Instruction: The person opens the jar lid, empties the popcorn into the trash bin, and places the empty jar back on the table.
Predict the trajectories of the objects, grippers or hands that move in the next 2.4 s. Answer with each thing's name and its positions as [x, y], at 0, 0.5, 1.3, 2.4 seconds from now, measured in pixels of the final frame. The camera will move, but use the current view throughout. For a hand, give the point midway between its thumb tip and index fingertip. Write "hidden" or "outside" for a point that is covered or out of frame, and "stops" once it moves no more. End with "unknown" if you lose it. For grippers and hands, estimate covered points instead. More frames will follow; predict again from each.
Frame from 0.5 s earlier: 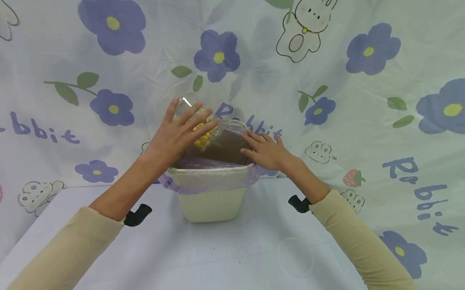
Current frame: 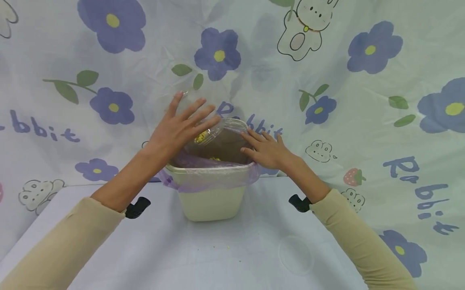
clear plastic jar: [198, 119] [202, 116] [181, 104] [117, 174]
left hand: [190, 124] [195, 121] [166, 108] [100, 173]

